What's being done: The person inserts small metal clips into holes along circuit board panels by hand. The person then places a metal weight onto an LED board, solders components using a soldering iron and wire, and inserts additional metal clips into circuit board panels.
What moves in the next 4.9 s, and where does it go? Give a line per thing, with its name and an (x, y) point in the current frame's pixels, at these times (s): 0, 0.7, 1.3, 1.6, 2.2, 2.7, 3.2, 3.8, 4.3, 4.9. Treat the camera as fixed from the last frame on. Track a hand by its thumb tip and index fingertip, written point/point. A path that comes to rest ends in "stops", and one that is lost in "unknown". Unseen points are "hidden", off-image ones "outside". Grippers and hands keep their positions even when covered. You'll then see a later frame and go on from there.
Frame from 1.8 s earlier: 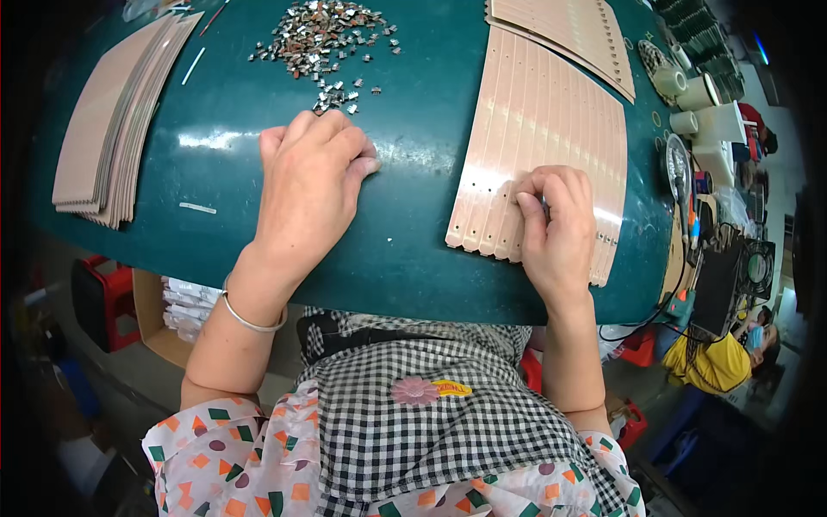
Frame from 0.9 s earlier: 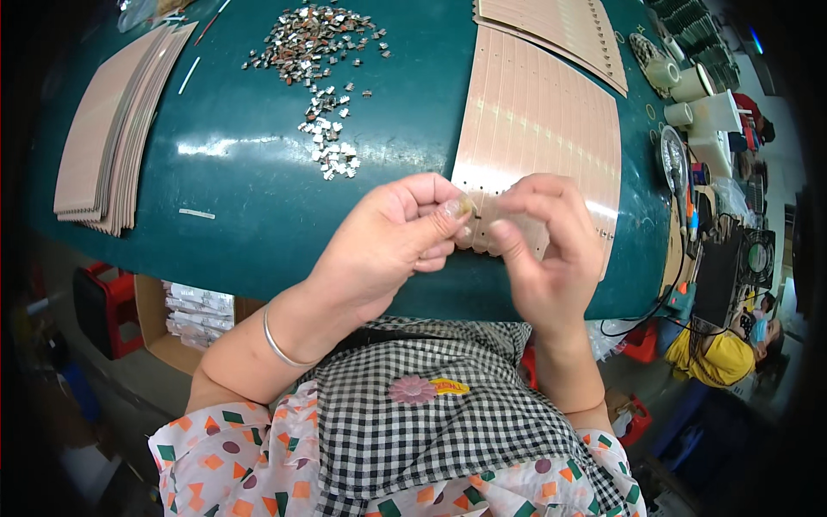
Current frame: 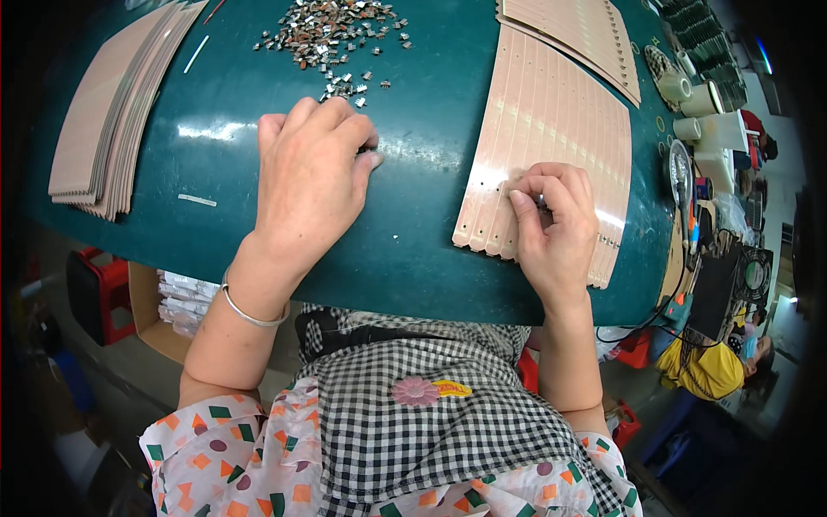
small metal clip: hidden (460, 182) (505, 232) (505, 228) (498, 185) (500, 183) (493, 186) hidden hidden hidden
small metal clip: hidden hidden hidden hidden hidden hidden (444, 191) (503, 241) (507, 211) (486, 179)
left hand: (362, 154)/(361, 147) (447, 178)/(466, 174) (483, 222)/(495, 234) (489, 235)/(499, 225) (361, 158)/(362, 151) (358, 156)/(361, 153) (434, 180)/(440, 187) (490, 227)/(502, 243) (479, 228)/(482, 231) (450, 247)/(453, 223)
right hand: (521, 196)/(524, 192) (507, 218)/(521, 205) (507, 251)/(515, 245) (508, 236)/(522, 234) (508, 188)/(510, 182) (508, 187)/(512, 184) (508, 187)/(516, 179) (490, 252)/(514, 230) (507, 219)/(517, 216) (492, 184)/(495, 183)

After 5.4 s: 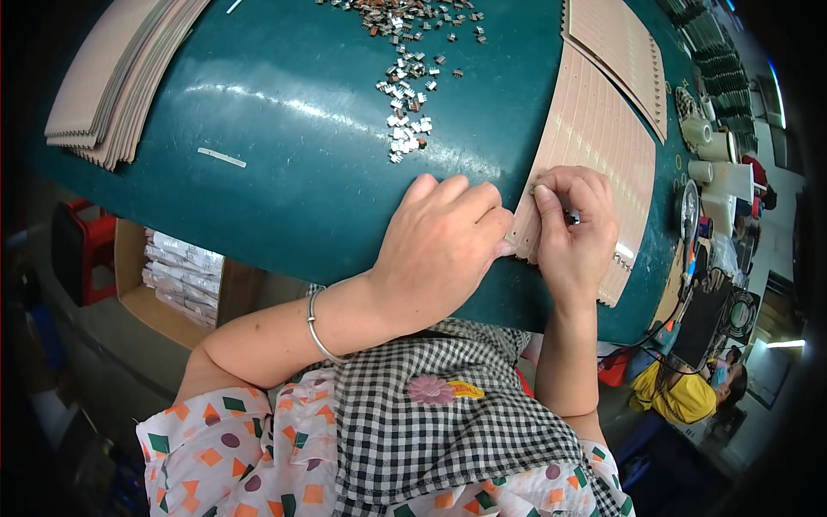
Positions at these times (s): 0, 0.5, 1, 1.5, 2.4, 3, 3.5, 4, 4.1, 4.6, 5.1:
LED circuit board panel (pink back, white front): (597, 158) (597, 158) (586, 182) (652, 203) (650, 199) (664, 204) (666, 210) (664, 209) (669, 212) stops
left hand: (494, 248)/(501, 226) (489, 244)/(501, 223) (485, 221)/(513, 219) (622, 193)/(669, 151) (623, 166)/(620, 134) (625, 146)/(662, 116) (656, 198)/(661, 158) (648, 192)/(642, 145) (650, 193)/(642, 143) (647, 206)/(642, 149) (648, 214)/(632, 143)
right hand: (541, 192)/(545, 191) (561, 201)/(568, 191) (608, 296)/(618, 286) (692, 309)/(704, 288) (690, 285)/(704, 278) (710, 297)/(724, 275) (702, 305)/(702, 276) (684, 296)/(706, 280) (678, 312)/(711, 288) (689, 325)/(703, 278) (682, 327)/(698, 277)

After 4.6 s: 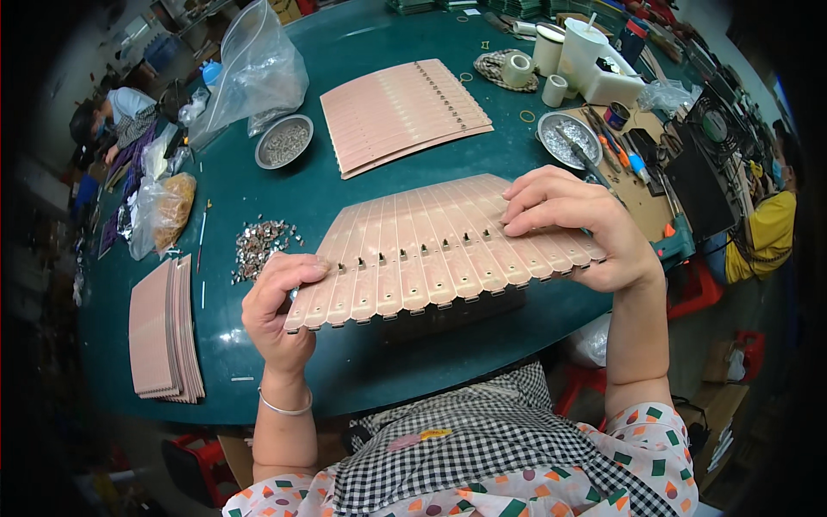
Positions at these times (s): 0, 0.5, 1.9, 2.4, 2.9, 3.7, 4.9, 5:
LED circuit board panel (pink back, white front): (434, 238) (430, 239) (417, 237) (584, 164) (540, 229) (432, 256) stops
dark flat metal weight bar: (460, 315) (460, 315) (460, 315) (467, 310) (336, 340) (448, 266) stops
soldering iron: (594, 169) (594, 169) (594, 169) (594, 169) (594, 169) (594, 169) (619, 179) (630, 187)
left hand: (335, 297)/(319, 271) (333, 304)/(317, 272) (360, 298)/(293, 246) (454, 331)/(444, 299) (320, 374)/(303, 353) (421, 289)/(414, 270) (485, 414)/(500, 395) (492, 409)/(504, 386)
right hand: (548, 279)/(516, 232) (554, 284)/(516, 235) (454, 321)/(464, 304) (668, 197)/(659, 207) (610, 280)/(600, 272) (511, 358)/(501, 360) (602, 161)/(608, 158) (625, 165)/(628, 165)

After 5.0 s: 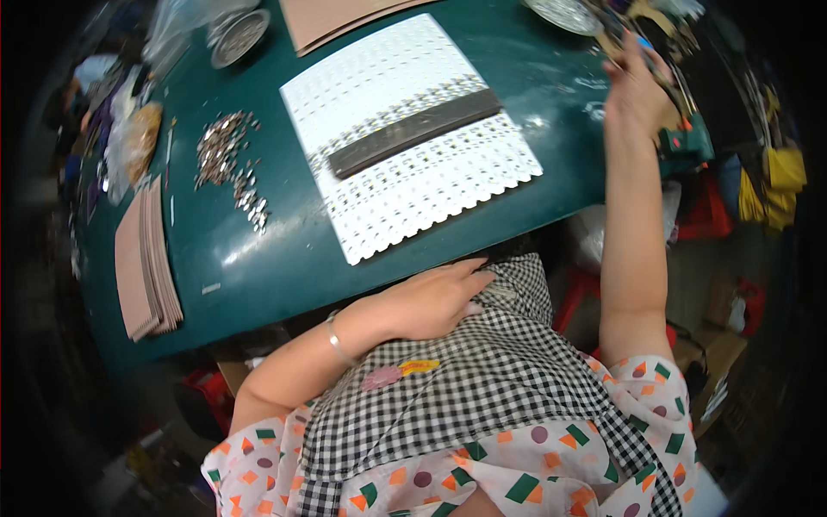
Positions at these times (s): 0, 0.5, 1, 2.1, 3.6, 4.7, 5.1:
soldering iron: (638, 54) (522, 229) (754, 195) (618, 165) (600, 122) (571, 133) (581, 129)
thin solder wire: hidden (504, 277) (382, 282) (498, 132) (496, 135) (496, 143) (479, 140)
left hand: (480, 305)/(495, 276) (479, 302)/(511, 255) (149, 322)/(156, 317) (489, 139)/(485, 132) (485, 141)/(482, 137) (481, 154)/(481, 148) (466, 149)/(460, 140)
right hand: (630, 34)/(635, 38) (528, 295)/(553, 276) (741, 193)/(748, 199) (615, 181)/(625, 169) (606, 154)/(618, 139) (571, 164)/(586, 149) (595, 159)/(607, 144)

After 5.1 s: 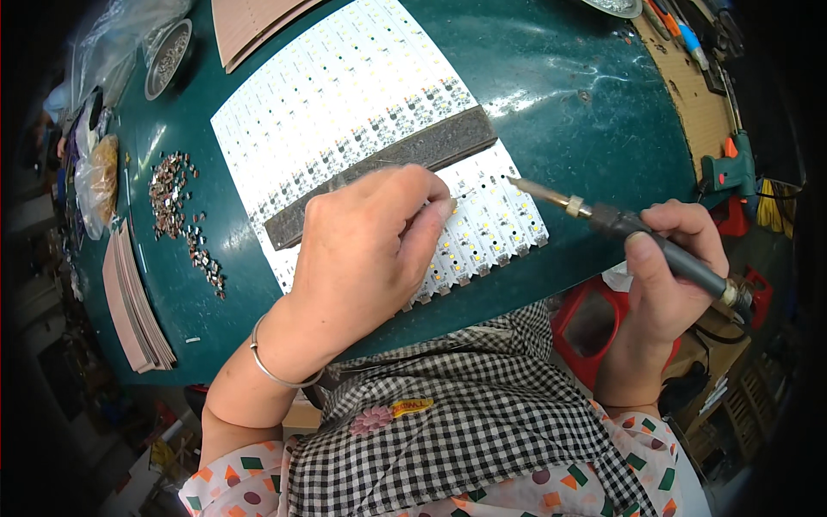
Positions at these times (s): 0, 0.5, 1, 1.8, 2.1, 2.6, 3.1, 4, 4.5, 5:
soldering iron: (620, 227) (583, 234) (579, 233) (562, 242) (562, 246) (549, 254) (542, 256) (549, 249) (708, 129) (700, 104)
thin solder wire: (460, 196) (464, 197) (468, 197) (446, 204) (449, 205) (424, 217) (432, 214) (426, 216) (387, 230) (392, 230)
left hand: (441, 209)/(430, 200) (443, 209)/(441, 204) (450, 210)/(448, 205) (429, 218)/(424, 215) (435, 217)/(428, 215) (406, 230)/(400, 227) (422, 226)/(414, 224) (414, 226)/(406, 223) (369, 235)/(364, 238) (374, 255)/(369, 255)
right hand: (626, 238)/(647, 211) (576, 243)/(602, 215) (576, 246)/(603, 219) (559, 253)/(586, 225) (556, 260)/(587, 235) (545, 263)/(573, 241) (533, 270)/(565, 242) (547, 258)/(575, 237) (709, 125)/(704, 102) (680, 92)/(704, 92)

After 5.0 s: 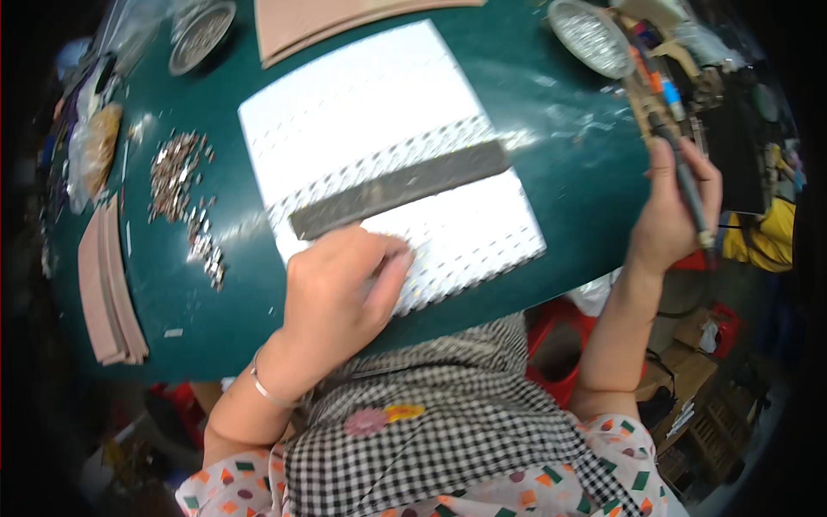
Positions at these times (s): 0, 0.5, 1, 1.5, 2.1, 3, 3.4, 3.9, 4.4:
soldering iron: (672, 149) (654, 192) (535, 269) (533, 270) (521, 274) (527, 274) (507, 280) (495, 283) (503, 285)
thin solder wire: (419, 233) (423, 233) (426, 234) (431, 234) (413, 241) (415, 242) (396, 249) (398, 246) (374, 256)
left hand: (396, 255)/(393, 254) (375, 255)/(373, 254) (408, 250)/(408, 242) (410, 248)/(411, 241) (393, 254)/(388, 251) (396, 253)/(392, 250) (373, 263)/(373, 259) (385, 257)/(382, 251) (356, 267)/(352, 264)
right hand: (657, 140)/(677, 139) (655, 195)/(669, 187) (532, 274)/(546, 256) (530, 276)/(547, 257) (518, 282)/(538, 260) (526, 281)/(548, 260) (506, 291)/(524, 269) (495, 295)/(515, 270) (513, 299)/(533, 273)

